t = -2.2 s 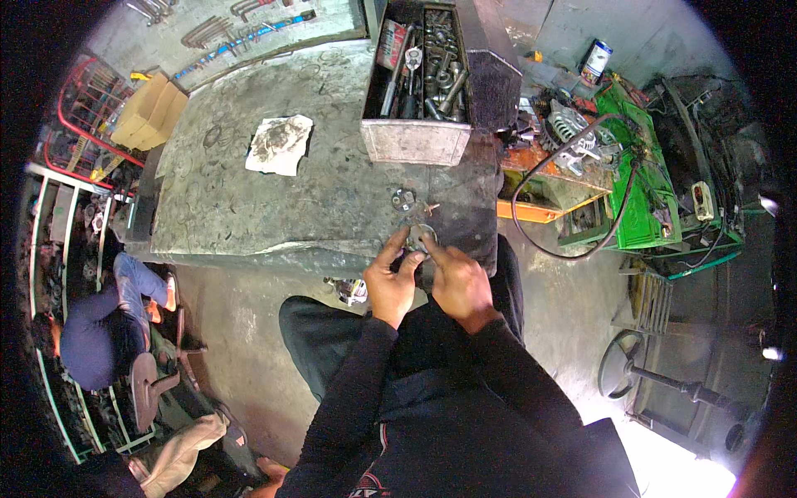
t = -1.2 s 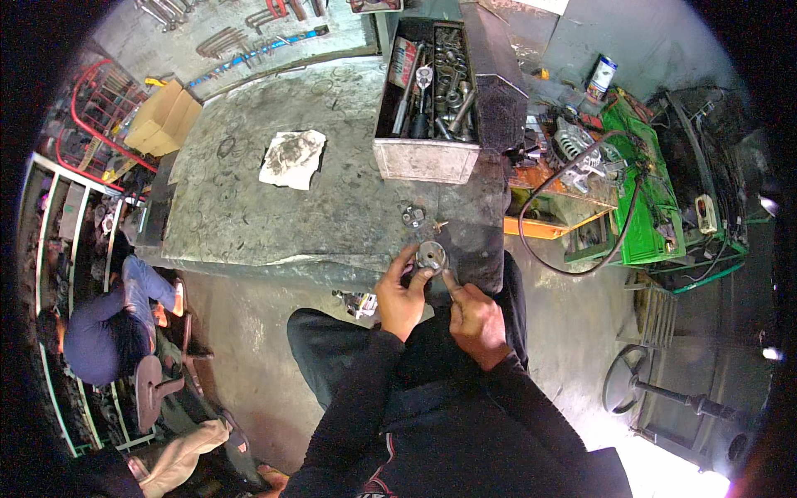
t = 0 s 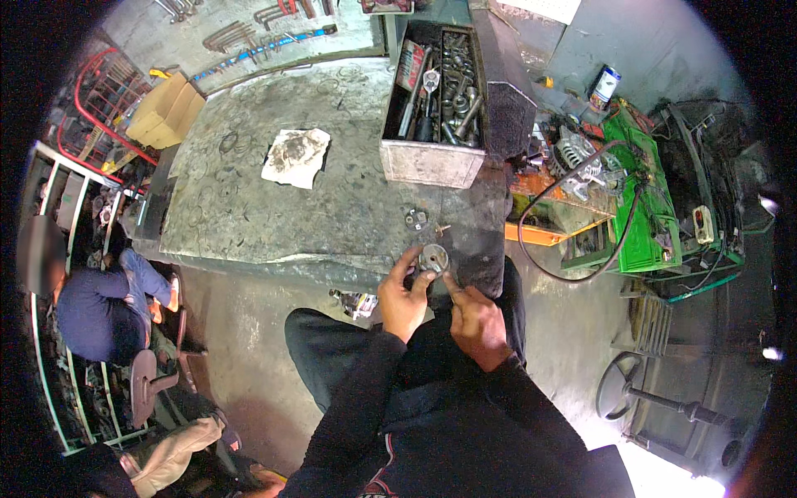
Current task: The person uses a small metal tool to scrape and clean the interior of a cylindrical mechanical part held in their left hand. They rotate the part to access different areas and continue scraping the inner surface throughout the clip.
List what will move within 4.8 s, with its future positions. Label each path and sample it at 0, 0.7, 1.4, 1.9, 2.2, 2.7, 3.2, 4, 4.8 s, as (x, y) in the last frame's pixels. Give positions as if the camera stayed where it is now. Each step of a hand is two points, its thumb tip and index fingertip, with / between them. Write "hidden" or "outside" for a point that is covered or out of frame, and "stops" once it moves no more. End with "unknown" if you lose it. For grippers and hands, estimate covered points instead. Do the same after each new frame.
thin dark metal file: (441, 266) (425, 243) (443, 252) (446, 254) (441, 259) (443, 274) (427, 251) (436, 263) (443, 274)
right hand: (456, 303)/(446, 274) (442, 285)/(431, 255) (454, 280)/(448, 260) (454, 274)/(445, 257) (451, 286)/(440, 257) (456, 304)/(445, 279) (447, 288)/(435, 262) (451, 294)/(438, 270) (457, 307)/(446, 280)

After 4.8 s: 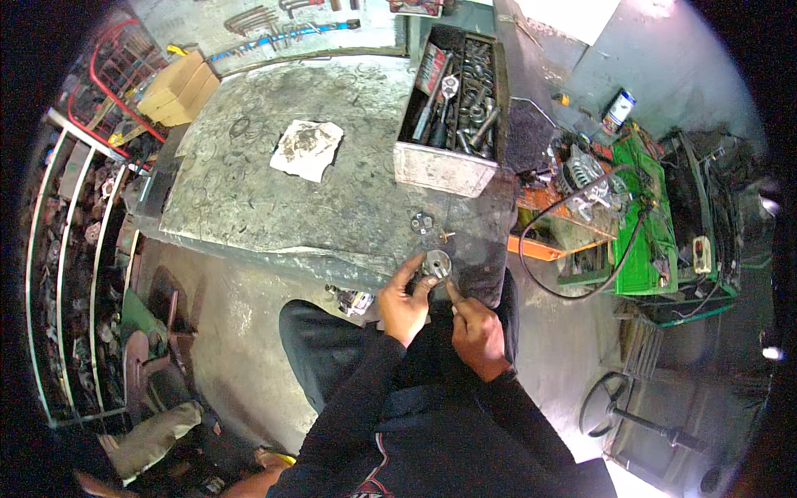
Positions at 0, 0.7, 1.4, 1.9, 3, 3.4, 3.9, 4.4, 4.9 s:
cylindrical metal solenoid housing: (436, 265) (434, 259) (439, 256) (435, 259) (435, 264) (447, 299) (457, 324) (438, 279) (438, 281)
thin dark metal file: (445, 276) (437, 259) (444, 252) (444, 271) (537, 314) (570, 329) (582, 329) (489, 302) (481, 296)
left hand: (431, 275)/(420, 253) (429, 273)/(419, 250) (436, 272)/(425, 241) (432, 278)/(423, 251) (446, 283)/(424, 248) (463, 324)/(437, 276) (473, 346)/(447, 294) (453, 292)/(433, 260) (449, 293)/(436, 262)
right hand: (456, 311)/(447, 283) (448, 297)/(438, 263) (450, 279)/(442, 248) (453, 300)/(444, 269) (495, 321)/(506, 289) (570, 329)/(550, 319) (542, 337)/(547, 326) (455, 294)/(459, 286) (454, 291)/(454, 281)

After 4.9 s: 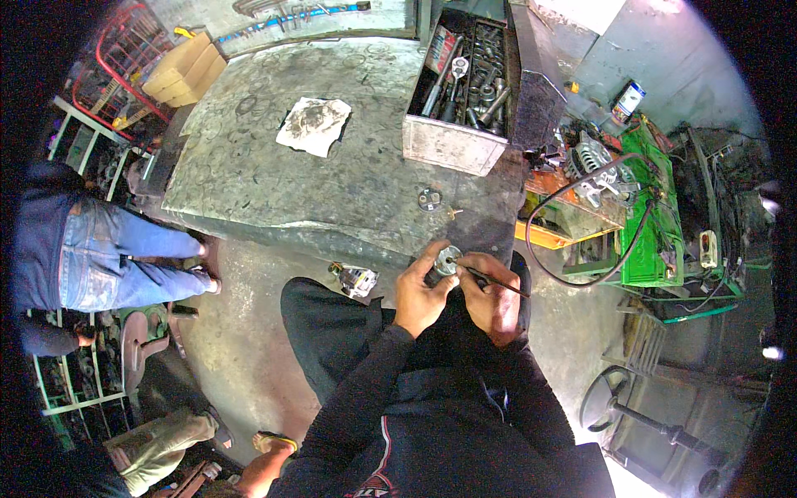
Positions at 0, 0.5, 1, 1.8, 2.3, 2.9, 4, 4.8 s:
cylindrical metal solenoid housing: (446, 263) (449, 267) (449, 267) (446, 261) (448, 260) (463, 269) (493, 270) (492, 257)
thin dark metal file: (491, 279) (492, 279) (494, 277) (484, 277) (503, 276) (507, 292) hidden hidden
left hand: (457, 276)/(445, 243) (458, 279)/(446, 246) (459, 281)/(448, 247) (455, 276)/(443, 243) (466, 276)/(449, 239) (472, 286)/(464, 251) (488, 283)/(486, 245) (498, 277)/(488, 239)
right hand: (463, 273)/(463, 263) (462, 277)/(463, 268) (462, 274)/(465, 267) (461, 270)/(464, 260) (471, 270)/(471, 263) (478, 283)/(478, 273) (514, 260)/(521, 240) (502, 255)/(503, 252)

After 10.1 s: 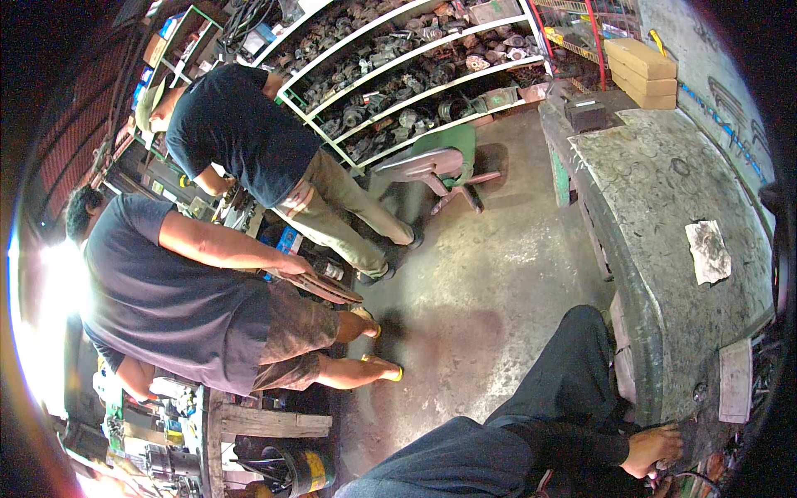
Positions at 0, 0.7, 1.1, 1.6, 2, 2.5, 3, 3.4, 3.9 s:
left hand: (647, 477)/(669, 460) (644, 466)/(669, 451) stops
right hand: (666, 470)/(677, 469) (648, 471)/(657, 468) (650, 471)/(655, 472) (651, 470)/(658, 470) (647, 474)/(658, 471) (656, 472)/(664, 470) (649, 471)/(657, 469) stops

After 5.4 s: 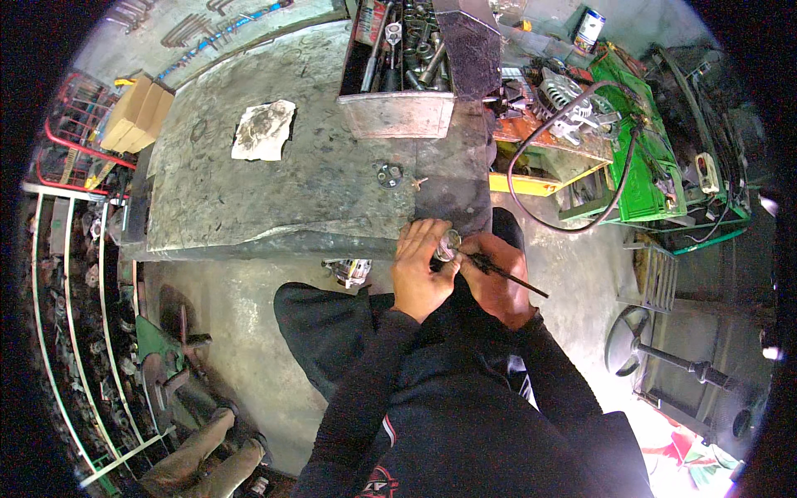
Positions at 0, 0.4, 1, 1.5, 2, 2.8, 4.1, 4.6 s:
thin dark metal file: (503, 274) (507, 258) (523, 265) (510, 254) (508, 271) (501, 273) (499, 256) (507, 255)
right hand: (463, 257)/(463, 248) (461, 255)/(464, 248) (476, 248)/(479, 243) (462, 253)/(463, 246) (463, 256)/(464, 252) (458, 259)/(463, 247) (460, 253)/(462, 243) (462, 253)/(463, 246)

